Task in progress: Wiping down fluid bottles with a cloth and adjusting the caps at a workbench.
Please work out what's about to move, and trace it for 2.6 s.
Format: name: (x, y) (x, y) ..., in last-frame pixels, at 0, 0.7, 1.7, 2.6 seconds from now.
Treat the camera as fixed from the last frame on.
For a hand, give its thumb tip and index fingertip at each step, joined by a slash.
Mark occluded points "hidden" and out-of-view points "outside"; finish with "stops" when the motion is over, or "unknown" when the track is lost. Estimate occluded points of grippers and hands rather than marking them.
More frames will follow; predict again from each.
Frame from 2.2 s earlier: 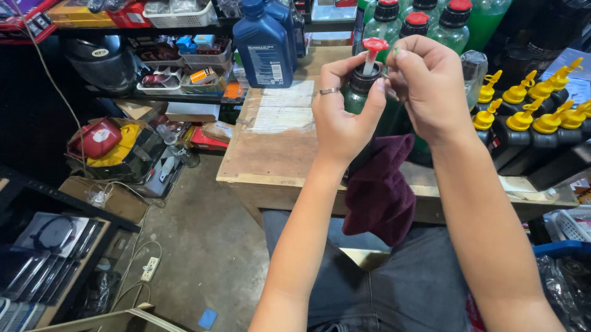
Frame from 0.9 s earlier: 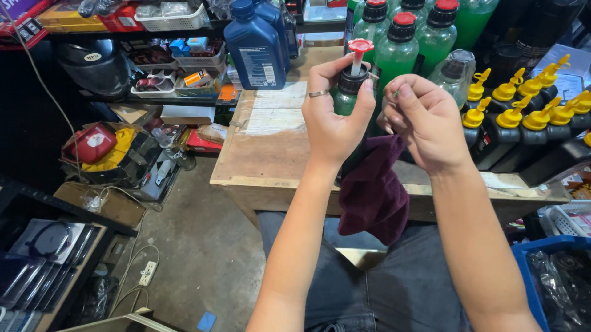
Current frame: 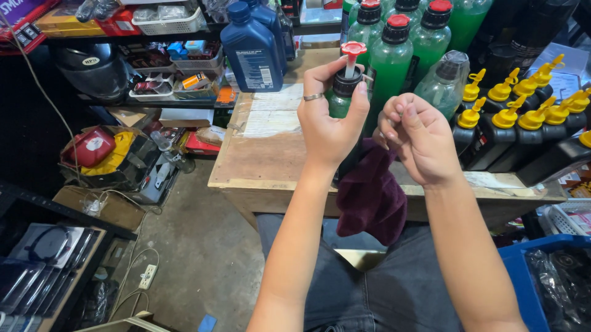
right hand: (406, 106)/(400, 113) (405, 118)/(397, 133) (446, 192)/(442, 180) (520, 256)/(555, 229)

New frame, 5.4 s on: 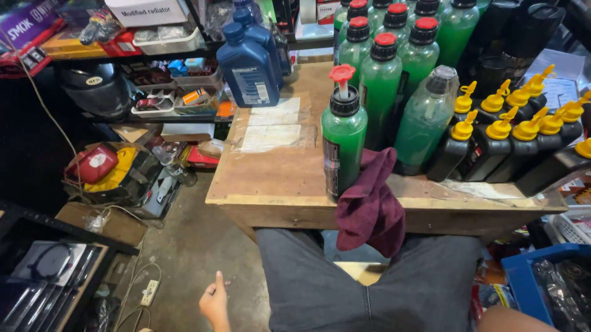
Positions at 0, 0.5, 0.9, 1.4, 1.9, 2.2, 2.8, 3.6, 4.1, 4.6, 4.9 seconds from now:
green fluid bottle with red cap: (344, 143) (344, 143) (344, 143) (344, 143) (348, 136) (348, 137) (347, 136) (341, 131) (344, 127) (350, 129) (352, 125)
maroon cloth: (370, 205) (370, 205) (370, 205) (370, 205) (362, 211) (361, 212) (364, 221) (351, 179) (348, 207) (356, 212) (361, 211)
left hand: (217, 274)/(227, 286) (219, 261)/(225, 267) (233, 210)/(213, 184) (380, 136)/(346, 55) (372, 137)/(356, 78) (371, 136)/(352, 86) (369, 150)/(317, 100) (361, 149)/(335, 127) (347, 148)/(335, 131) (330, 143)/(336, 123) (347, 192)/(322, 145)

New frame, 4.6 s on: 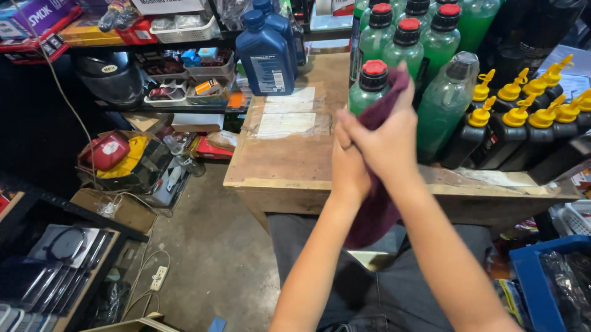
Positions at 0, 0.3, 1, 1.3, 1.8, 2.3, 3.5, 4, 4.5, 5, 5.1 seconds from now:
green fluid bottle with red cap: (366, 115) (368, 113) (307, 152) (307, 173) (242, 61) (255, 58) (247, 52) stops
maroon cloth: (377, 189) (377, 193) (375, 185) (376, 202) (364, 182) (363, 175) (363, 173) (365, 167) stops
left hand: (353, 123)/(358, 105) (365, 174)/(343, 126) (340, 148)/(308, 136) (315, 171)/(298, 153) (279, 77)/(225, 66) (280, 101)/(247, 76) (275, 94)/(235, 72) (275, 82)/(258, 82) (277, 92)/(245, 79) (274, 97)/(236, 70) (276, 100)/(232, 68)
right hand: (342, 116)/(402, 66) (346, 153)/(353, 141) (359, 147)/(359, 121) (413, 154)/(357, 143) (378, 160)/(333, 146) (375, 145)/(331, 155) (376, 141)/(351, 148) (378, 143)/(329, 155) (368, 139)/(338, 146) stops

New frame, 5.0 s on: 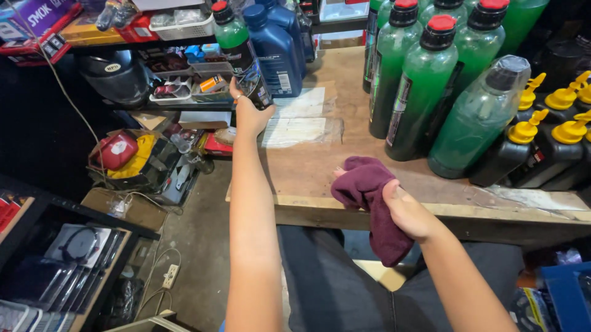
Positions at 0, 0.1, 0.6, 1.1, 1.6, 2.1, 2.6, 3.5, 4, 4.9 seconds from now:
green fluid bottle with red cap: (243, 60) (244, 60) (242, 66) (239, 64) (241, 67) (240, 76) stops
green fluid bottle with red cap: (421, 91) (421, 91) (421, 91) (421, 91) (421, 91) (421, 91) (412, 104) (386, 154) (411, 142) (397, 134)
maroon cloth: (374, 203) (373, 202) (369, 205) (366, 207) (371, 209) (378, 210) (379, 216) (505, 202) (444, 201) (423, 220)
left hand: (274, 105)/(232, 76) (277, 108)/(227, 74) (234, 86)/(205, 84) (261, 113)/(232, 89) (269, 112)/(224, 81) (378, 128)/(373, 103) (414, 136)/(385, 103) (419, 177)/(404, 137) (437, 165)/(406, 124) (415, 148)/(398, 118)
right hand: (381, 169)/(346, 168) (381, 169)/(342, 169) (376, 166)/(337, 172) (381, 175)/(354, 178) (402, 176)/(346, 194) (407, 174)/(382, 166) (400, 175)/(387, 164) outside (427, 90)/(419, 69) (375, 113)/(383, 75)

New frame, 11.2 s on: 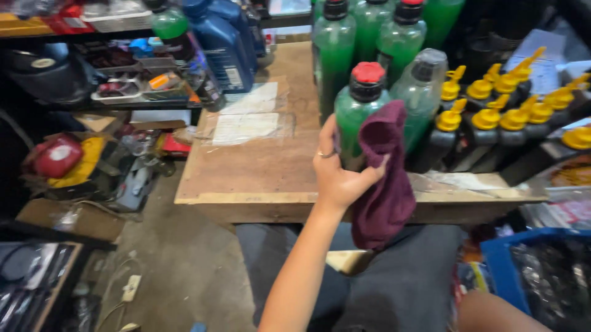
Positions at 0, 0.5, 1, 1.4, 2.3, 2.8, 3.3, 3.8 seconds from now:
maroon cloth: (386, 177) (379, 182) (369, 225) (378, 211) (370, 213) (369, 211) (385, 203) (399, 187)
left hand: (387, 161)/(341, 116) (389, 161)/(344, 114) (375, 171)/(339, 118) (372, 165)/(351, 119) (372, 163)/(342, 122) (374, 162)/(339, 129) (369, 165)/(335, 132) (369, 165)/(336, 132)

